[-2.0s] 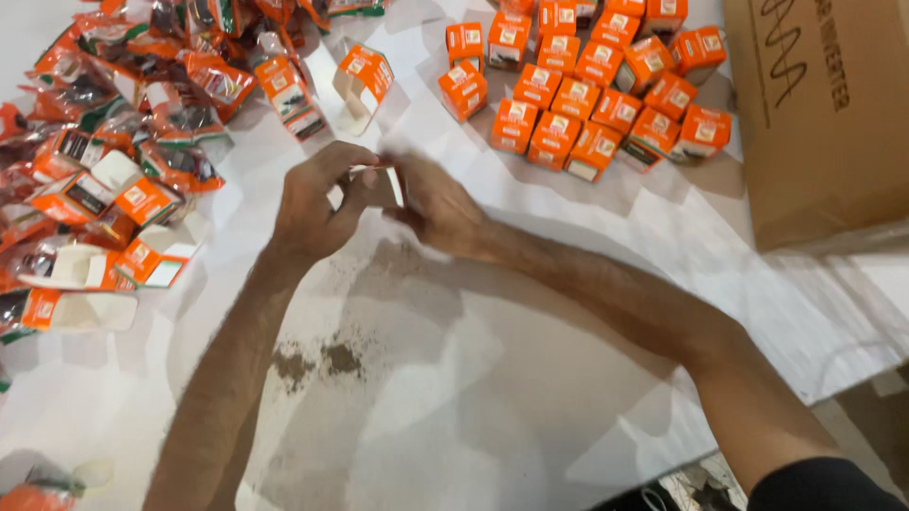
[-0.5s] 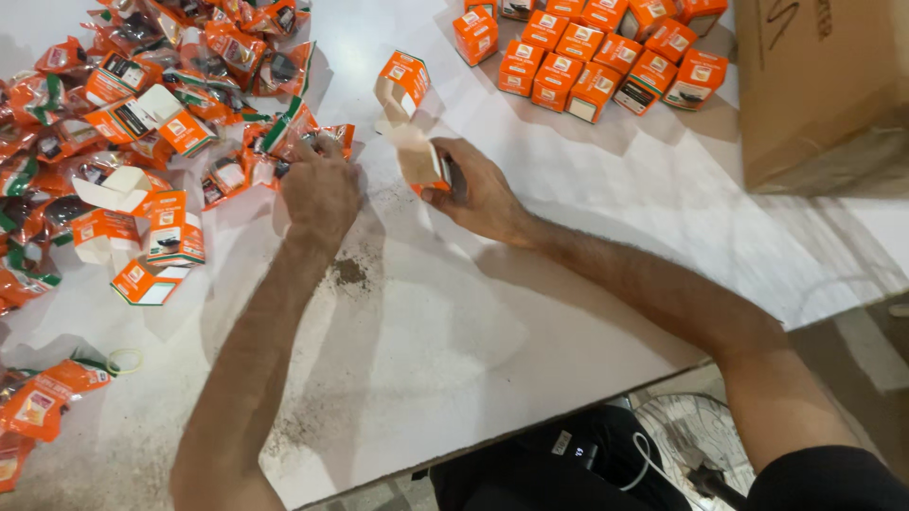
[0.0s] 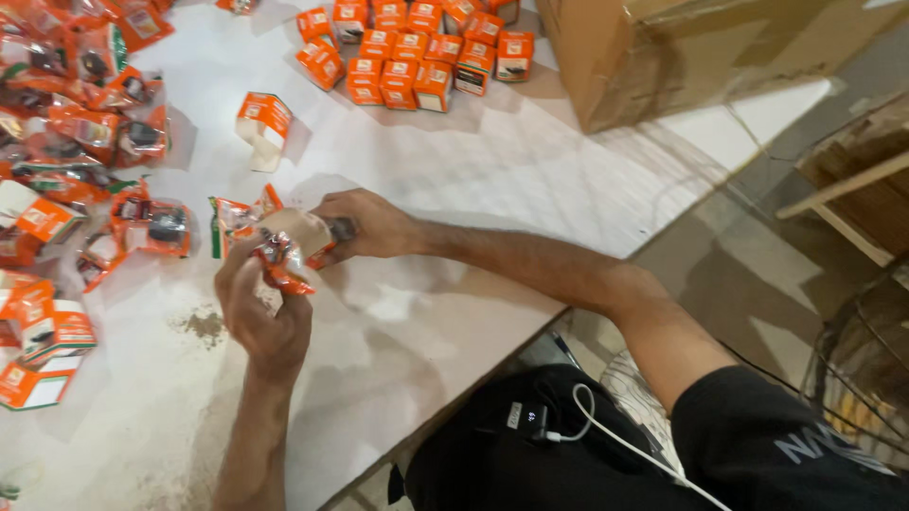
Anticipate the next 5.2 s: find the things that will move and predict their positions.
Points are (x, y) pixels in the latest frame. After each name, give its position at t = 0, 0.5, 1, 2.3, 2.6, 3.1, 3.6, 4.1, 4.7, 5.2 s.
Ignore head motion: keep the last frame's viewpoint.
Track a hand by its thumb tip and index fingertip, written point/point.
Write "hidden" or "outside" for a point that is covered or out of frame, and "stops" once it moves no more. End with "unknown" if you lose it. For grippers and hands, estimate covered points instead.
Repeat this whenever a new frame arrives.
small orange carton: (315, 236) (316, 241) (310, 253) (356, 145) (387, 118) stops
small orange carton: (264, 125) (264, 125) (264, 125) (264, 125) (284, 109) (333, 204) (336, 224) (344, 228) (333, 232) (330, 234)
orange plastic packet with part: (283, 263) (307, 244) hidden hidden hidden hidden hidden hidden hidden hidden
orange plastic packet with part: (239, 220) (239, 220) (239, 220) (239, 220) (239, 220) (247, 223) (266, 247) (322, 227) (322, 227) hidden
left hand: (287, 256)/(255, 254) (321, 253)/(313, 239) (310, 242)/(309, 238) (288, 206)/(279, 190) (292, 120)/(279, 96) (275, 245)/(272, 196) (293, 270)/(280, 224) (318, 237)/(315, 222) (323, 219)/(311, 212) (311, 221)/(311, 216)
right hand: (333, 266)/(311, 231) (339, 269)/(311, 234) (345, 264)/(307, 236) (363, 198)/(344, 157) (355, 171)/(362, 110) (338, 232)/(340, 175) (349, 252)/(336, 210) (342, 263)/(335, 219) (350, 250)/(323, 210) (350, 252)/(323, 224)

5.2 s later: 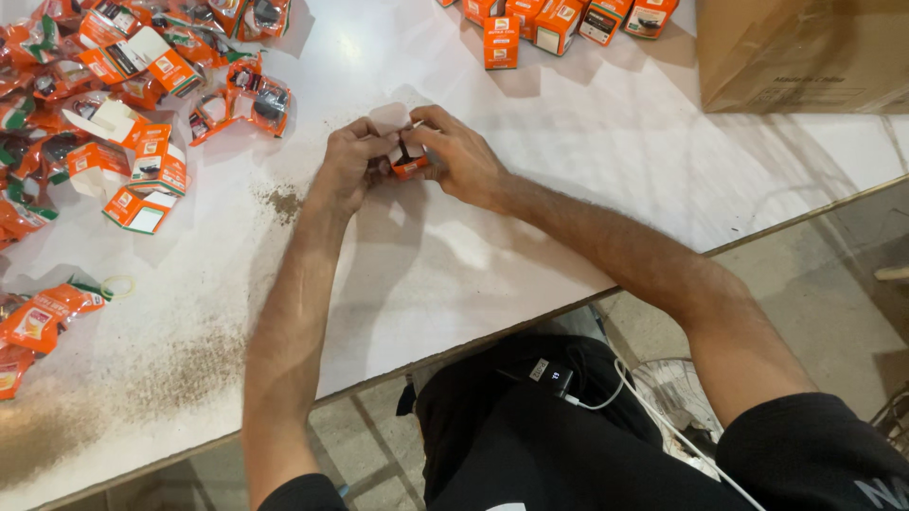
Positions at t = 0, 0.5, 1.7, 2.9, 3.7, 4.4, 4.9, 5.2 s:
small orange carton: (406, 153) (408, 153) (460, 32) stops
small orange carton: (138, 209) (138, 209) (382, 143) (413, 153) (394, 163) (399, 164) (401, 163) (397, 138)
small orange carton: (156, 159) (156, 159) (330, 86) (372, 36) stops
orange plastic packet with part: (263, 101) (263, 101) (263, 101) (403, 150) hidden hidden hidden hidden
left hand: (393, 135)/(394, 131) (404, 167)/(404, 146) (365, 148)/(359, 128) (398, 169)/(398, 151) (371, 149)/(377, 147) (389, 163)/(387, 154) (396, 174)/(394, 163) (385, 150)/(375, 121)
right hand: (422, 174)/(405, 139) (413, 171)/(420, 124) (393, 174)/(382, 115) (409, 185)/(395, 143) (419, 179)/(394, 146) (405, 177)/(401, 134) (413, 177)/(396, 140) (411, 146)/(383, 112)

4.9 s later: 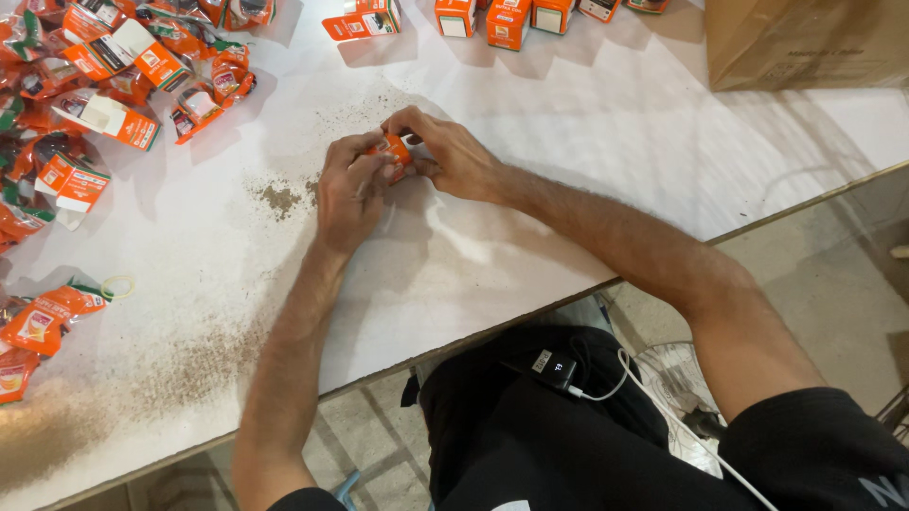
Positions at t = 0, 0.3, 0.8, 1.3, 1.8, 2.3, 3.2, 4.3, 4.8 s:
small orange carton: (398, 153) (393, 127) outside outside outside outside outside hidden hidden
small orange carton: (364, 21) (364, 21) (395, 26) (401, 123) (422, 140) (414, 143) (400, 145) (471, 11) (471, 11)
small orange carton: (111, 119) (111, 119) (111, 119) (111, 119) (111, 119) (111, 119) (111, 119) (104, 113) (349, 133)
orange plastic packet with part: (232, 75) (232, 75) (232, 75) (280, 84) (407, 134) (402, 136) hidden hidden hidden
orange plastic packet with part: (195, 109) (195, 109) (195, 109) (195, 109) (195, 109) (195, 109) (195, 109) (195, 109) (186, 88)
left hand: (393, 165)/(390, 153) (381, 141)/(369, 110) (377, 21)/(375, 5) (293, 89)/(272, 73) (403, 155)/(397, 122) (392, 141)/(371, 118) (394, 150)/(394, 133) (134, 127)/(90, 93) (198, 63)/(137, 46)
right hand: (411, 168)/(392, 130) (408, 135)/(378, 101) (431, 39)/outside (408, 151)/(397, 104) (420, 168)/(406, 131) (416, 176)/(404, 119) (411, 172)/(409, 131) (399, 131)/(387, 73) (363, 165)/(345, 106)

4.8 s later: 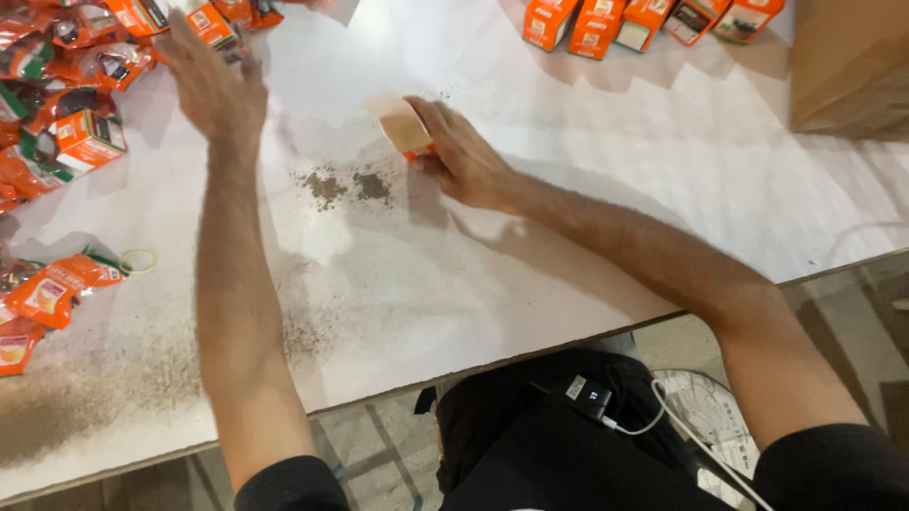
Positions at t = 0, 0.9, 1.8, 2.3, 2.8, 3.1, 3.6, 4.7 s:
small orange carton: (408, 132) (481, 147) (467, 153) (465, 156) (468, 153) (467, 156) (543, 50) (543, 50)
small orange carton: (207, 23) (207, 23) (207, 23) (207, 23) (207, 23) (207, 23) (207, 23) (450, 126)
orange plastic packet with part: (239, 62) (460, 136) (458, 143) hidden hidden hidden hidden hidden
left hand: (254, 37)/(193, 11) (457, 165)/(468, 134) (473, 145)/(467, 126) (455, 143)/(461, 132) (465, 169)/(467, 153) (461, 187)/(476, 165) (253, 32)/outside (344, 109)/(328, 78)
right hand: (415, 167)/(407, 104) (474, 184)/(469, 134) (477, 190)/(473, 128) (484, 181)/(470, 142) (479, 179)/(490, 136) (484, 183)/(478, 160) (459, 141)/(454, 78) (452, 155)/(453, 100)

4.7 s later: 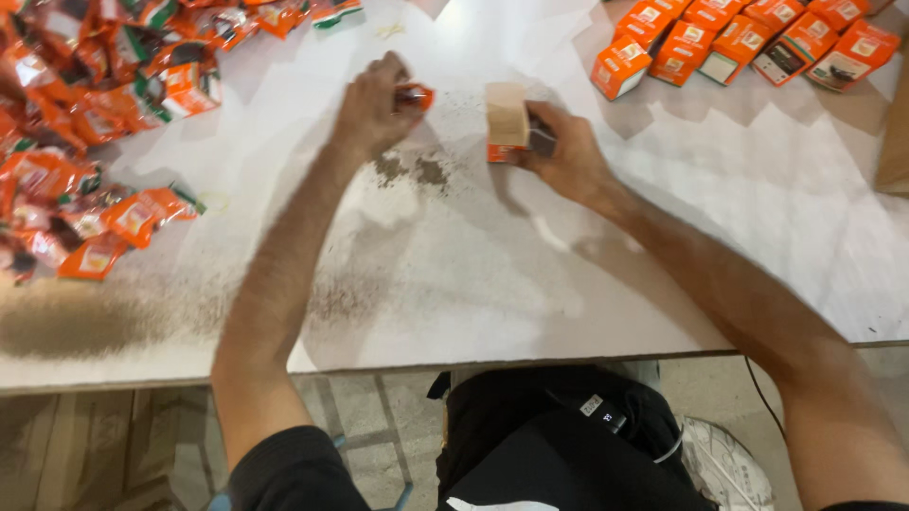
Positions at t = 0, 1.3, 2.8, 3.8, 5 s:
small orange carton: (511, 131) (529, 156) (526, 153) outside outside
small orange carton: hidden hidden hidden outside (552, 118)
orange plastic packet with part: (411, 98) (526, 157) hidden hidden hidden
orange plastic packet with part: hidden outside outside outside (488, 86)
left hand: (415, 99)/(405, 68) (521, 148)/(524, 133) (521, 186)/(525, 171) outside (494, 100)/(490, 65)
right hand: (508, 159)/(519, 106) (527, 189)/(542, 124) (527, 186)/(543, 125) (564, 67)/(569, 7) (548, 156)/(555, 105)

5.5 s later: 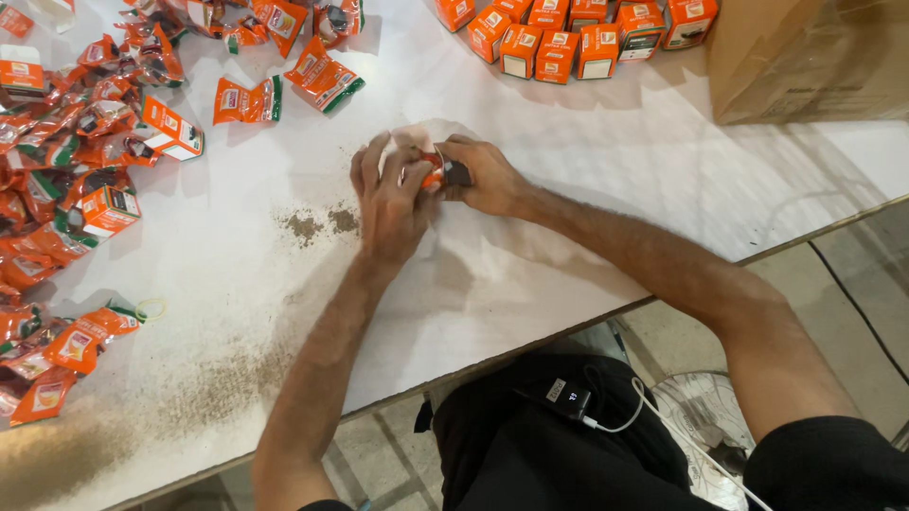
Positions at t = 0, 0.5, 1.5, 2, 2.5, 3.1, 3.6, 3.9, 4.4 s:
small orange carton: (443, 169) (435, 171) (433, 170) (431, 169) (485, 65) stops
small orange carton: (170, 129) (170, 129) (170, 129) (170, 129) (152, 134) (399, 123) (428, 164) (436, 169) (435, 172)
orange plastic packet with part: (324, 77) (324, 77) (324, 77) (324, 77) (324, 77) (338, 75) (384, 148) (425, 166) (423, 163)
left hand: (433, 180)/(426, 167) (429, 158)/(422, 146) (428, 186)/(423, 166) (424, 203)/(430, 178) (213, 128)/(185, 114) (360, 85)/(332, 50) (398, 162)/(380, 149) (422, 181)/(416, 153) (420, 161)/(402, 144)
right hand: (439, 200)/(432, 158) (440, 195)/(434, 143) (435, 190)/(442, 147) (451, 190)/(436, 169) (428, 169)/(420, 109) (427, 168)/(422, 115) (435, 198)/(429, 153) stops

